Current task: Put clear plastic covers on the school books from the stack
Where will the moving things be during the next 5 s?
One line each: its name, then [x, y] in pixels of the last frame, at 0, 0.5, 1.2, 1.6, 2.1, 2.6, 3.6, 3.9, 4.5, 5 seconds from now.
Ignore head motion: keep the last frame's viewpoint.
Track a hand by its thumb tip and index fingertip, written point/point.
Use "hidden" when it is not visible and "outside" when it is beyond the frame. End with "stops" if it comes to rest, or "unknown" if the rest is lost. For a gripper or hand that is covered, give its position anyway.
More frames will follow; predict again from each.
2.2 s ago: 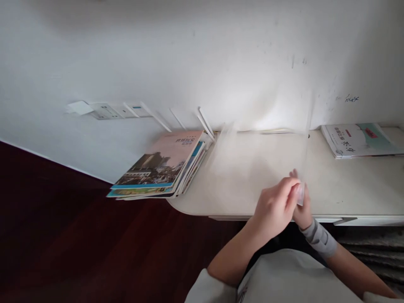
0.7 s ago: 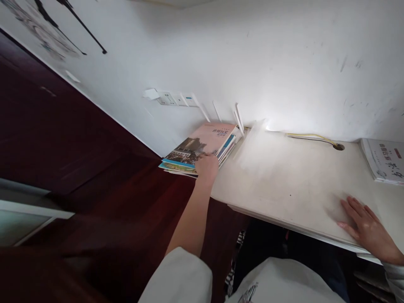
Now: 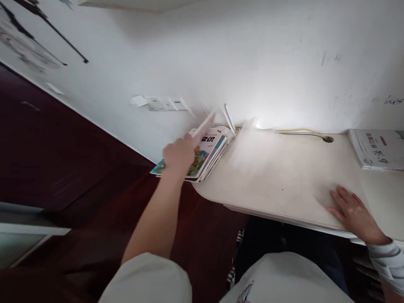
pink history textbook: [227, 144] [280, 139] [277, 166] [276, 165] stops
right hand: [329, 207]/[332, 193] [330, 205]/[330, 192] [330, 205]/[330, 191] [331, 206]/[330, 191] [331, 206]/[331, 192] [330, 205]/[331, 192] [329, 205]/[330, 190] [294, 210]/[291, 196] stops

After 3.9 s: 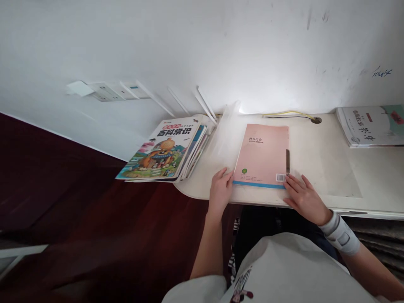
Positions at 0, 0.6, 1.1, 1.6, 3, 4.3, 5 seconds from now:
pink history textbook: [263, 155] [263, 154] [263, 154] [263, 154] [278, 157] [278, 156] [281, 158]
left hand: [231, 177]/[234, 173] [233, 179]/[235, 174] [234, 178]/[231, 170] [237, 178]/[237, 173] [311, 183]/[316, 177] [311, 183]/[316, 174] [317, 183]/[321, 174]
right hand: [286, 197]/[282, 184] [287, 197]/[282, 183] [287, 197]/[282, 183] [287, 197]/[282, 183] [336, 187]/[335, 178] [334, 182]/[328, 183] [339, 183]/[332, 183]

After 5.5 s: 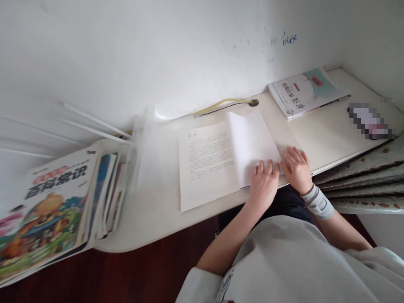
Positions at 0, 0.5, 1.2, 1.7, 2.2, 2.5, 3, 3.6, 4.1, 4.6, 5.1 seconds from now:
left hand: [274, 174]/[277, 165] [273, 172]/[274, 170] [272, 175]/[274, 171] [273, 175]/[274, 170] [273, 175]/[275, 169] [275, 173]/[278, 167] [275, 172]/[279, 163] [275, 175]/[281, 166] [282, 185]/[290, 168] [276, 177]/[283, 170] [276, 179]/[280, 173]
right hand: [283, 162]/[282, 153] [280, 165]/[276, 155] [266, 132]/[264, 125] [257, 124]/[257, 115] [253, 124]/[253, 116] [271, 140]/[268, 128] [297, 151]/[296, 140] stops

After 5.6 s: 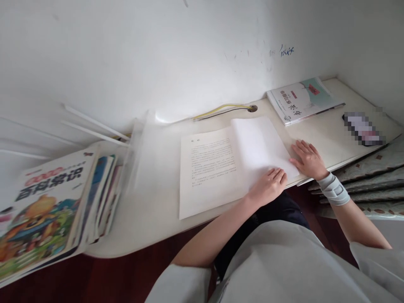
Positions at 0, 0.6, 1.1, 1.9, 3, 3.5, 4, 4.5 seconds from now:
pink history textbook: [235, 164] [236, 167] [239, 164] [240, 164] [244, 162] [243, 162] [232, 167] [239, 173]
clear plastic book cover: [230, 166] [230, 166] [230, 166] [230, 166] [230, 166] [228, 167] [189, 171] [157, 196]
left hand: [281, 181]/[285, 177] [267, 182]/[274, 174] [272, 179]/[280, 173] [274, 180]/[283, 171] [190, 176]/[185, 165] [183, 181]/[190, 183] [195, 138]/[194, 152] [114, 210]/[108, 212]
right hand: [290, 159]/[292, 146] [289, 160]/[290, 148] [290, 162]/[290, 148] [291, 160]/[289, 148] [289, 159]/[286, 152] [243, 200]/[243, 182] [211, 136]/[196, 140] [253, 164]/[250, 155]

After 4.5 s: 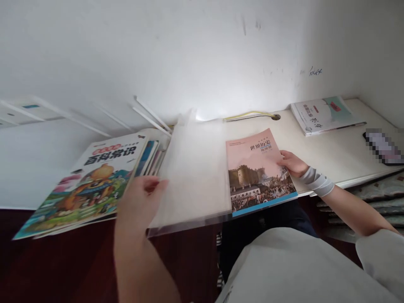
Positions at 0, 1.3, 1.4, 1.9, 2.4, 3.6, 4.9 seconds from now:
pink history textbook: [259, 172] [261, 164] [261, 162] [275, 161] [284, 160] [277, 156] hidden
clear plastic book cover: [199, 175] [200, 172] [200, 171] [212, 169] [224, 166] stops
left hand: [165, 181]/[160, 182] [234, 175]/[235, 166] [233, 176]/[236, 167] [251, 173]/[250, 163] [259, 172]/[258, 163] [299, 159]/[299, 165] unknown
right hand: [275, 164]/[272, 156] [278, 154]/[277, 142] [280, 155]/[277, 145] [297, 155]/[295, 153] [309, 156]/[307, 157] [299, 159]/[294, 151] [289, 182]/[291, 155]

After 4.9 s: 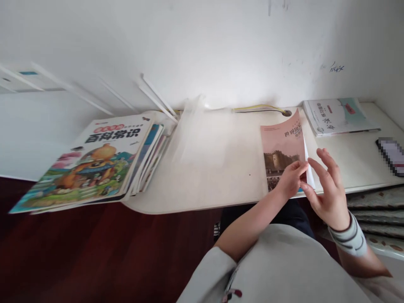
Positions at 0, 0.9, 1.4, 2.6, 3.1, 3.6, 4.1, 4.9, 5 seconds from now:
pink history textbook: hidden [284, 157] [276, 158] [274, 159] [271, 158] [271, 159] [269, 161] [265, 161] [265, 161]
clear plastic book cover: [232, 157] [232, 157] [232, 157] [223, 157] [219, 159] stops
right hand: [304, 185]/[310, 157] [261, 179]/[259, 165] [245, 183]/[242, 168] [250, 130]/[252, 122] [252, 127]/[251, 120] [256, 124]/[259, 117] [250, 140]/[251, 124] [248, 142]/[250, 124] [247, 142]/[249, 125]

